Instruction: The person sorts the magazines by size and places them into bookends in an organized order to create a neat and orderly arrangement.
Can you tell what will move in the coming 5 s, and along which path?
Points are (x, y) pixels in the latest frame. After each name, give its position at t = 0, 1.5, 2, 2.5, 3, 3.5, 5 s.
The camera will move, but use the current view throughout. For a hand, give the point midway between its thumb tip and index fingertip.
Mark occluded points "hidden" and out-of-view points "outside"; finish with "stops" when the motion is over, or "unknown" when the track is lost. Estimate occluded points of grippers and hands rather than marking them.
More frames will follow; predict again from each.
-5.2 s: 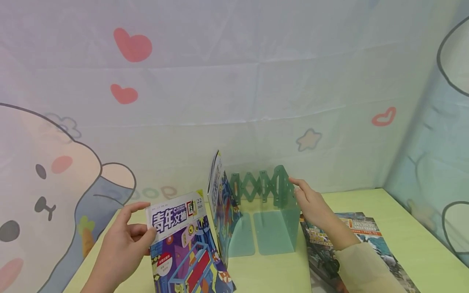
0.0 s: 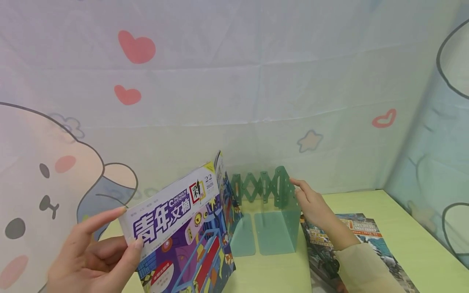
colorful magazine with white title band: (185, 238) (203, 228) (203, 231) (207, 232) (212, 229) (213, 224) (218, 214)
left hand: (137, 218) (168, 207) (170, 207) (178, 208) (186, 208) (190, 207) (202, 203)

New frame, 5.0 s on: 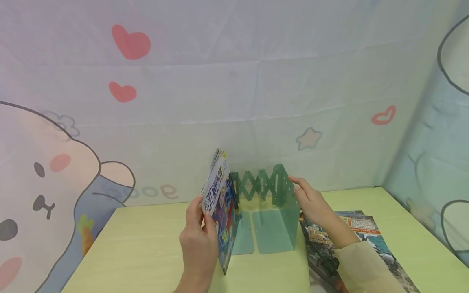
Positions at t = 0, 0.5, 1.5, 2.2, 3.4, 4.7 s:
left hand: (205, 201) (206, 199) (210, 195) (211, 193) stops
right hand: (286, 179) (286, 179) (286, 179) (286, 179) (298, 185) (305, 221)

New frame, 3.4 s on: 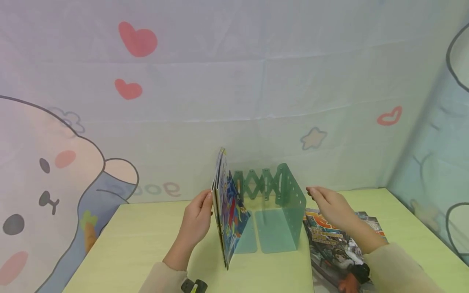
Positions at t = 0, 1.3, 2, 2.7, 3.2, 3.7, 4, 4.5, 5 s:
magazine with dark purple back cover: (339, 256) (339, 256) (336, 258) (333, 258) (330, 256) (328, 256) (329, 256) (329, 254) (330, 250)
right hand: (302, 185) (308, 221) (307, 237) (305, 227) (307, 226) (307, 227) (308, 225) (313, 226) (319, 228)

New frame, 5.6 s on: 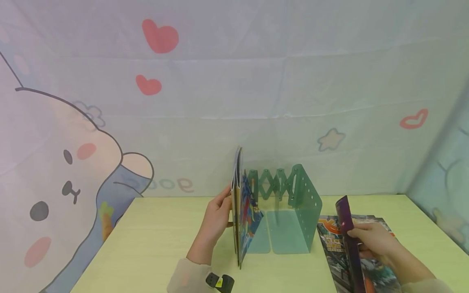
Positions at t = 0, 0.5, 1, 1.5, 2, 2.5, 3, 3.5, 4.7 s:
magazine with dark purple back cover: (352, 251) (353, 248) (354, 244) (357, 240) (358, 235) (363, 228) (363, 222) (363, 218) (362, 223)
right hand: (341, 225) (342, 223) (345, 219) (350, 216) (352, 211) (358, 206) (367, 205) (370, 209) (369, 222)

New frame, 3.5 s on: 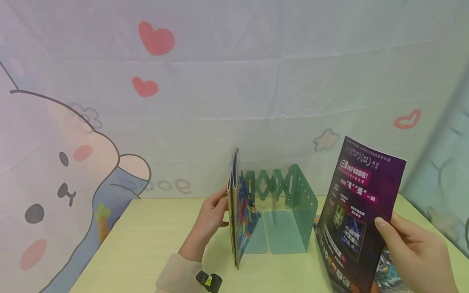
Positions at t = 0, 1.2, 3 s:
right hand: (365, 207) (364, 219) unknown

